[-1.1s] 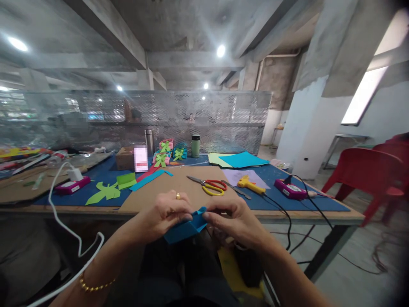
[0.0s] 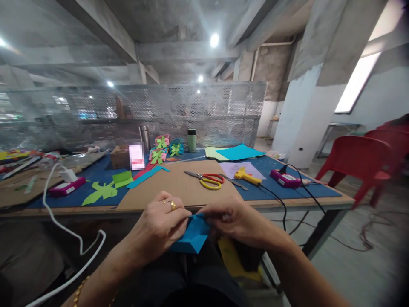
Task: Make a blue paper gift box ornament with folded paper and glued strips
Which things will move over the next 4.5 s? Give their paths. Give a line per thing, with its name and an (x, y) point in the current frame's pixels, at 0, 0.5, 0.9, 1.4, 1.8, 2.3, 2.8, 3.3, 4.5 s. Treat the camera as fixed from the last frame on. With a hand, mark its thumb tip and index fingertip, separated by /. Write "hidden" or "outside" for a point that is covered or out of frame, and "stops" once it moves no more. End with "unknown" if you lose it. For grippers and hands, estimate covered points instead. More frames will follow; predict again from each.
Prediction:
folded blue paper box: (192, 235) (186, 233) (191, 202) (193, 199) (191, 199) (191, 210) (192, 222) (194, 228) (194, 220)
left hand: (188, 216)/(193, 218) (183, 212)/(184, 220) (184, 197)/(182, 208) (186, 199)/(185, 208) (184, 197)/(185, 206) (181, 198)/(185, 207) (183, 201)/(184, 210) (186, 207)/(189, 216) (184, 211)/(195, 202)
right hand: (207, 222)/(195, 222) (208, 215)/(195, 213) (199, 205)/(201, 208) (199, 199)/(198, 204) (196, 199)/(197, 208) (203, 194)/(199, 199) (204, 202)/(196, 204) (201, 212)/(196, 210) (197, 215)/(194, 213)

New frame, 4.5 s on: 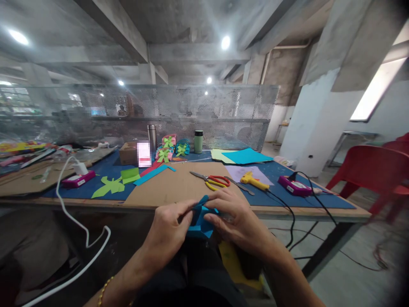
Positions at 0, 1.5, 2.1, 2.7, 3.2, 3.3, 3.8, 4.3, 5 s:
folded blue paper box: (201, 221) (200, 220) (197, 218) (195, 216) (192, 223) (193, 224) (194, 228) stops
yellow hot glue gun: (254, 181) (254, 181) (254, 181) (250, 174) (236, 245) (235, 246) (232, 245) (233, 241) (235, 241)
left hand: (191, 211)/(202, 202) (190, 211)/(199, 206) (192, 211)/(192, 206) (186, 209)/(191, 204) (180, 213)/(189, 209) (180, 214)/(191, 210) (181, 217)/(192, 212) stops
right hand: (204, 216)/(201, 214) (218, 211)/(207, 205) (259, 185)/(261, 183) (254, 186)/(246, 185) (255, 263)/(234, 243) (254, 263)/(232, 240) (253, 262)/(233, 242) (251, 256)/(233, 239) (254, 258)/(238, 239)

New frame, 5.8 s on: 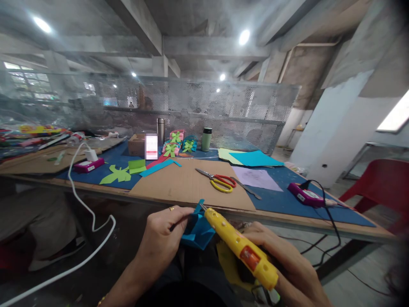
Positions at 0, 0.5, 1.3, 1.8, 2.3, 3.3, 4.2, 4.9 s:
folded blue paper box: (199, 229) (198, 229) (195, 218) (194, 196) (188, 197) (212, 240) (213, 245) (213, 251)
yellow hot glue gun: (240, 246) (239, 246) (264, 184) (273, 189) stops
left hand: (189, 216)/(201, 210) (187, 217)/(199, 210) (193, 210)/(197, 202) (189, 190)/(192, 184) (186, 190)/(189, 185) (204, 225)/(214, 220) (205, 229)/(218, 225) (202, 232)/(217, 228)
right hand: (257, 264)/(242, 246) (258, 264)/(242, 245) (266, 186)/(267, 185) (195, 215)/(200, 218) (246, 271)/(250, 278) (221, 223)/(219, 221) (219, 223)/(219, 229) (222, 229)/(223, 234)

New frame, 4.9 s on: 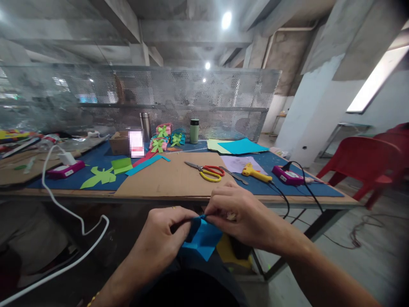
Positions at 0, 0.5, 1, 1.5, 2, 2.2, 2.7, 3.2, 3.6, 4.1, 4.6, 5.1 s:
folded blue paper box: (201, 240) (203, 245) (206, 251) (204, 252) (204, 250) (203, 248) (202, 252) (200, 256) (199, 252) (198, 256) (197, 256) (199, 262)
left hand: (190, 223)/(205, 217) (191, 226)/(207, 222) (195, 229)/(212, 227) (193, 229)/(211, 230) (193, 227)/(209, 224) (192, 227)/(206, 223) (191, 230)/(206, 229) (191, 232)/(206, 232) (191, 230)/(205, 228) (189, 231)/(204, 229) (189, 232)/(205, 232) (190, 234)/(206, 236)
right hand: (209, 217)/(211, 222) (212, 216)/(219, 227) (214, 221)/(222, 232) (213, 223)/(219, 230) (212, 227)/(213, 229) (209, 227)/(213, 221) (217, 224)/(211, 223) (209, 225)/(216, 235) (209, 215)/(215, 226) (211, 224)/(211, 231) (214, 221)/(208, 226) (211, 222)/(212, 234)

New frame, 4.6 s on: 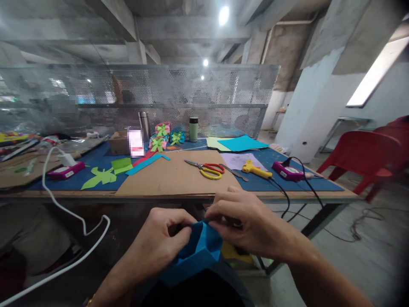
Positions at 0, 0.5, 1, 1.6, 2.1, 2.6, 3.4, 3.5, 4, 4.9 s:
folded blue paper box: (198, 252) (201, 259) (206, 231) (199, 244) (187, 230) (192, 243) (199, 259) (199, 260) stops
left hand: (190, 229)/(206, 229) (191, 232)/(207, 233) (192, 228)/(205, 229) (194, 221)/(202, 222) (187, 213)/(189, 213) (179, 221)/(192, 220) (190, 231)/(202, 232) (192, 231)/(204, 231) (194, 235)/(204, 242) (187, 233)/(202, 232)
right hand: (214, 218)/(209, 223) (212, 219)/(213, 230) (213, 212)/(217, 226) (215, 213)/(214, 218) (249, 198)/(259, 223) (229, 212)/(234, 219) (215, 225)/(212, 237) (214, 227)/(212, 238) (212, 234)/(211, 244) (211, 231)/(209, 241)

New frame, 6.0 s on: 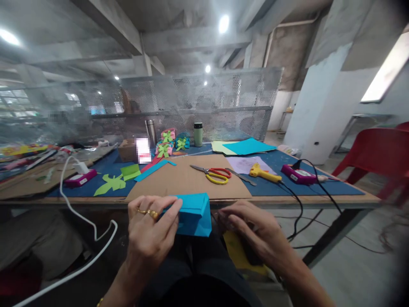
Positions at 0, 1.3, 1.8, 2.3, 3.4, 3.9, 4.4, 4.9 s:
folded blue paper box: (191, 215) (208, 224) (212, 229) (201, 195) (204, 209) stops
left hand: (174, 211)/(187, 203) (184, 208)/(196, 203) (204, 226)/(205, 239) (193, 199)/(195, 212) (197, 215)/(204, 198) (196, 214)/(204, 200) (196, 214)/(204, 200) (195, 212)/(201, 195)
right hand: (230, 221)/(220, 218) (219, 228)/(209, 217) (215, 220)/(208, 218) (214, 216)/(207, 204) (201, 227)/(195, 224) (200, 227)/(200, 232) (198, 229)/(200, 233) (200, 227)/(197, 225)

